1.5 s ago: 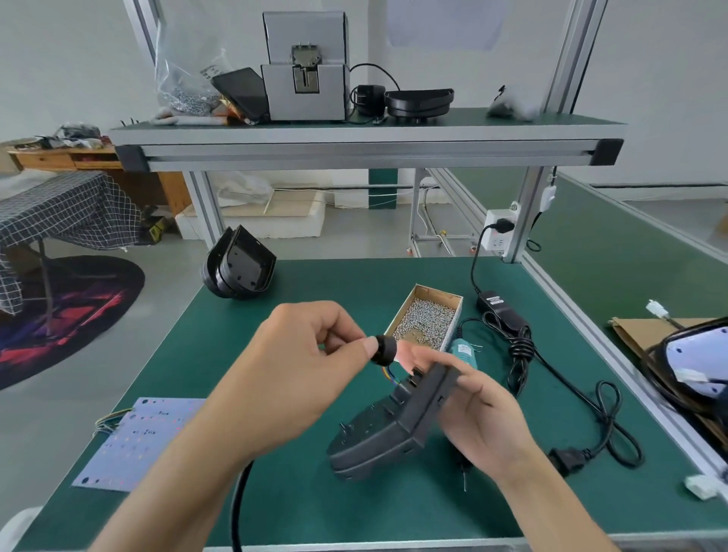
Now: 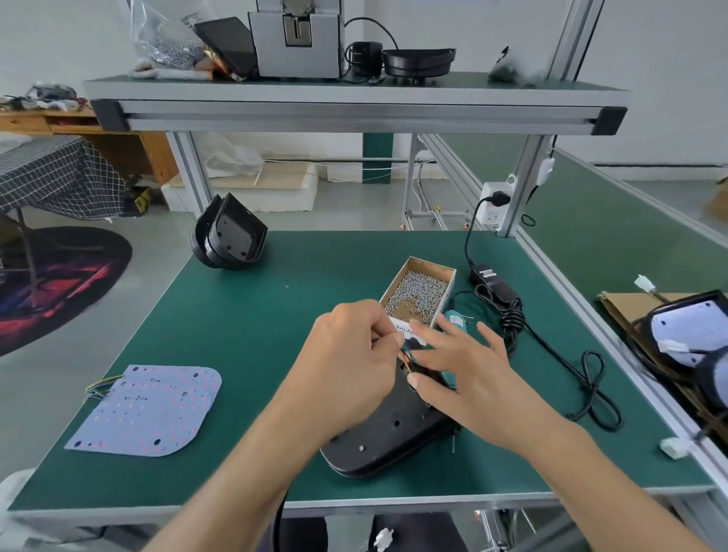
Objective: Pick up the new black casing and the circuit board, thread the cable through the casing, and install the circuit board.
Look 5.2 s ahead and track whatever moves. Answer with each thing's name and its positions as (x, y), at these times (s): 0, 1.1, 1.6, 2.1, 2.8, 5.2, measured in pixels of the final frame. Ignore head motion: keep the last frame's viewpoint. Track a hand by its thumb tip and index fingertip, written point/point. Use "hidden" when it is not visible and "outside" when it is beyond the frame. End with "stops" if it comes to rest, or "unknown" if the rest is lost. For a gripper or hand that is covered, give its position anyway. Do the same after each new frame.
black casing with circuit board: (387, 427) (388, 411) (393, 417) (378, 408) (419, 374) hidden
black cable with colored wires: (280, 512) (284, 511) (288, 527) (288, 473) (288, 447) (291, 492)
left hand: (392, 331)/(391, 349) (390, 326)/(388, 347) (393, 331)/(391, 354) (386, 310)/(381, 336) (345, 296)/(359, 297) (398, 339)/(402, 312)
right hand: (410, 375)/(395, 369) (395, 362)/(379, 352) (396, 374)/(392, 357) (412, 386)/(405, 322) (459, 289)/(415, 268) unknown

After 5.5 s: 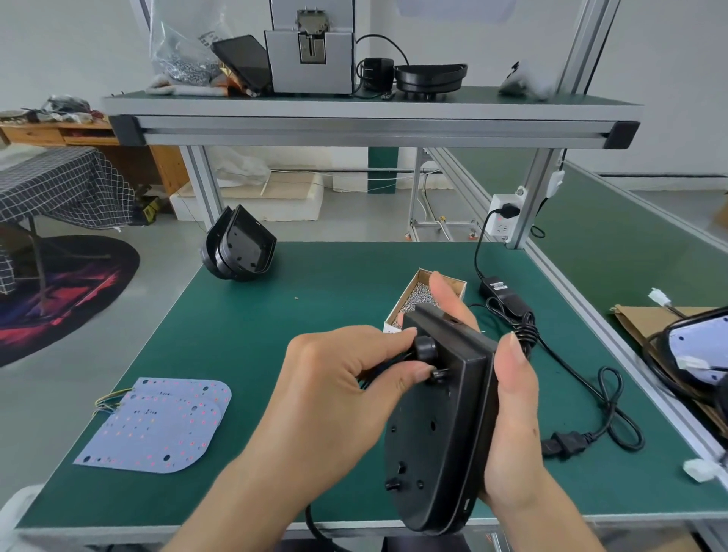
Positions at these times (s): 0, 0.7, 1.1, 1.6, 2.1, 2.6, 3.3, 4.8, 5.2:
black casing with circuit board: (441, 419) (449, 438) (448, 438) (444, 441) (427, 411) (430, 405) (432, 398) (394, 430) (396, 431)
black cable with colored wires: (309, 518) (312, 505) (311, 488) (314, 492) (300, 502) hidden hidden hidden hidden
left hand: (419, 361)/(407, 355) (414, 359)/(409, 341) (407, 349)/(396, 342) (417, 356)/(426, 329) (406, 375)/(386, 398) (411, 378)/(409, 405) (414, 377)/(402, 408) unknown
right hand: (510, 338)/(444, 286) (486, 301)/(421, 302) (474, 303)/(406, 313) (493, 312)/(418, 314) (447, 393)/(422, 312) (432, 397)/(412, 369) (430, 399)/(423, 384) (394, 360)/(406, 355) (405, 355)/(405, 357)

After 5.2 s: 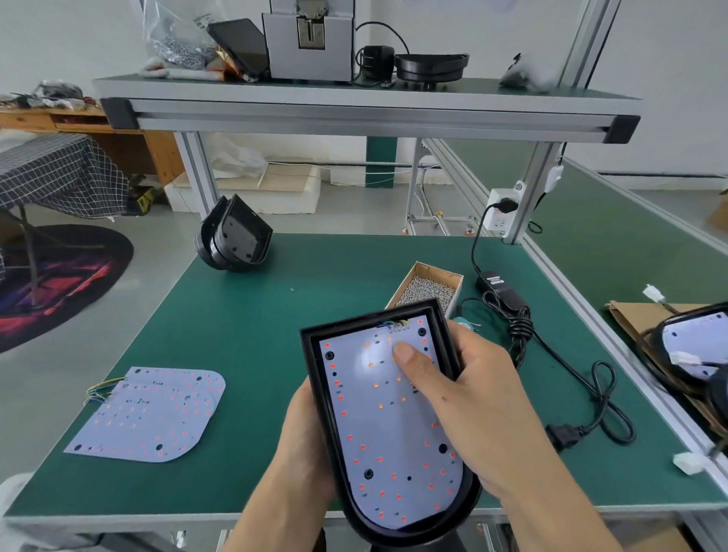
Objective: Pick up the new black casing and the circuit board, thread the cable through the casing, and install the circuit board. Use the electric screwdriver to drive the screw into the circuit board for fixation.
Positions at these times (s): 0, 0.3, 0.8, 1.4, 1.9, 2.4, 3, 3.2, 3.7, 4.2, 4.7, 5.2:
black casing with circuit board: (391, 421) (403, 424) (411, 428) (416, 420) (417, 410) (414, 400) (412, 402) (401, 387) (366, 389) (378, 390) (379, 388) (392, 383)
black cable with colored wires: hidden hidden hidden (349, 459) (347, 483) (320, 484) (314, 484) (332, 458) (331, 491) stops
teal electric screwdriver: hidden hidden (458, 348) (458, 348) (458, 348) (458, 348) (458, 348) (458, 348) (458, 348) (455, 350) (473, 342) (524, 333)
right hand: (402, 345)/(401, 348) (411, 343)/(401, 340) (413, 342)/(391, 348) (418, 332)/(401, 343) (423, 328)/(392, 336) (421, 326)/(387, 332) (420, 326)/(401, 333) (410, 328)/(401, 327) (389, 361)/(389, 360) (434, 374)/(471, 367) (457, 356)/(460, 350) (511, 330)/(481, 327)

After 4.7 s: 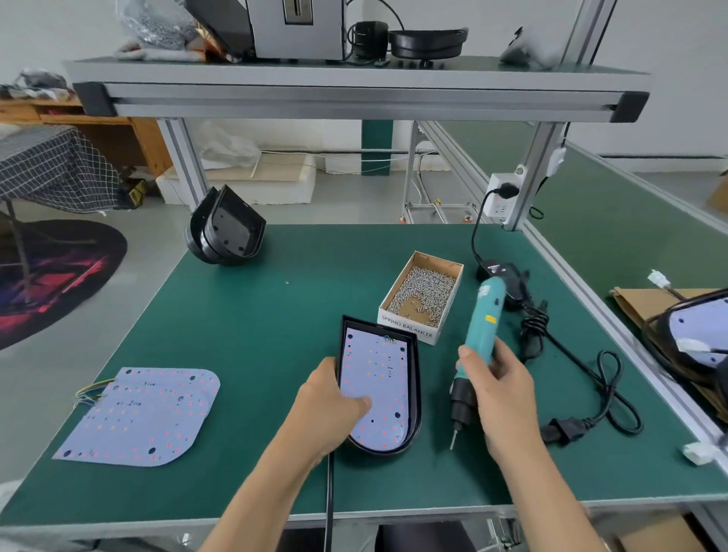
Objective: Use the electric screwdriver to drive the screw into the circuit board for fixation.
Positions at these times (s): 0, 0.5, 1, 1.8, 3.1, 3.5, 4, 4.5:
teal electric screwdriver: (479, 341) (534, 329) (529, 323) (537, 330) (517, 376) (516, 381) (524, 384) (513, 381)
left hand: (364, 399)/(358, 378) (366, 340)/(350, 328) (416, 308)/(425, 302) (438, 299)/(432, 302) (380, 385)/(386, 420) (372, 387)/(381, 419) stops
right hand: (459, 349)/(462, 343) (515, 321)/(483, 318) (509, 324)/(467, 327) (507, 325)/(466, 328) (512, 306)/(501, 321) (512, 314)/(502, 328) (515, 317)/(505, 332) (507, 318)/(492, 319)

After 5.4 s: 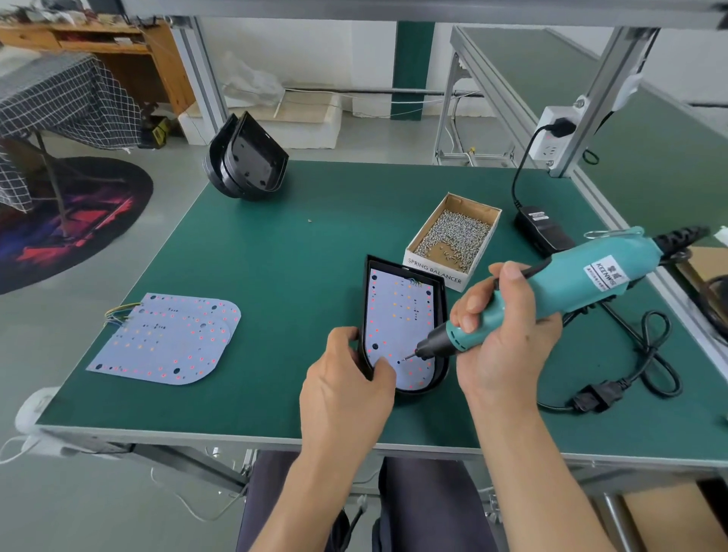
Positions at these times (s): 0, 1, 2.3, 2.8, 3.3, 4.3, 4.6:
teal electric screwdriver: (546, 290) (532, 293) (521, 293) (550, 290) (526, 329) (523, 328) (543, 328)
left hand: (382, 356)/(366, 341) (380, 358)/(367, 343) (380, 356)/(365, 340) (384, 333)/(362, 335) (443, 242)/(449, 247) (455, 237)/(461, 238) (414, 311)/(418, 320)
right hand: (497, 266)/(494, 279) (464, 274)/(465, 285) (449, 279)/(453, 291) (537, 245)/(516, 221) (540, 288)/(509, 281) (528, 287)/(503, 287) (558, 286)/(545, 297)

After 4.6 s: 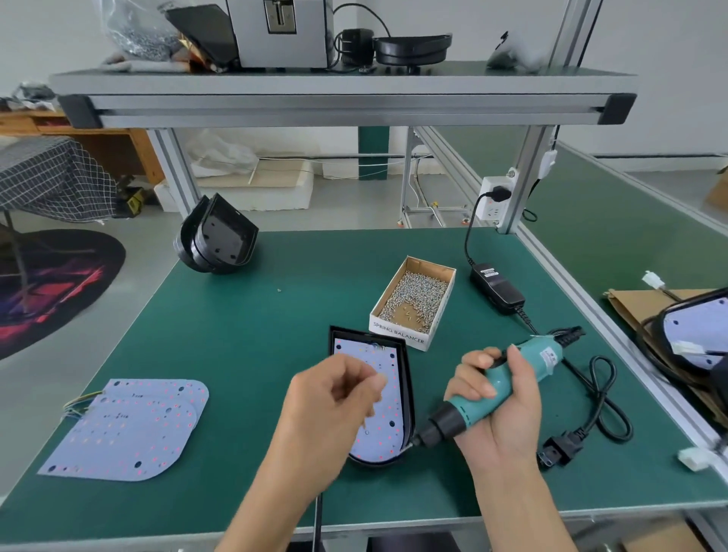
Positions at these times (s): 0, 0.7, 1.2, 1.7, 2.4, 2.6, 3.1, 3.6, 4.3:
teal electric screwdriver: (495, 387) (511, 385) (504, 392) (499, 393) (458, 312) (446, 303) (439, 296) (433, 289) (423, 288)
small silver screw: hidden (377, 425) (374, 436) (375, 435) (348, 353) (342, 355) (338, 353) (336, 353) (332, 354)
left hand: (374, 382)/(377, 392) (369, 427)/(370, 434) (367, 439)/(365, 436) (365, 425)/(369, 441) (347, 372)/(319, 368) (348, 375)/(326, 385) (347, 373)/(325, 384) stops
right hand: (503, 346)/(493, 358) (528, 336)/(515, 350) (522, 343)/(508, 359) (513, 345)/(501, 361) (451, 280)/(442, 294) (426, 276)/(421, 292) (411, 272)/(410, 288) (402, 269)/(403, 281) (390, 270)/(393, 280)

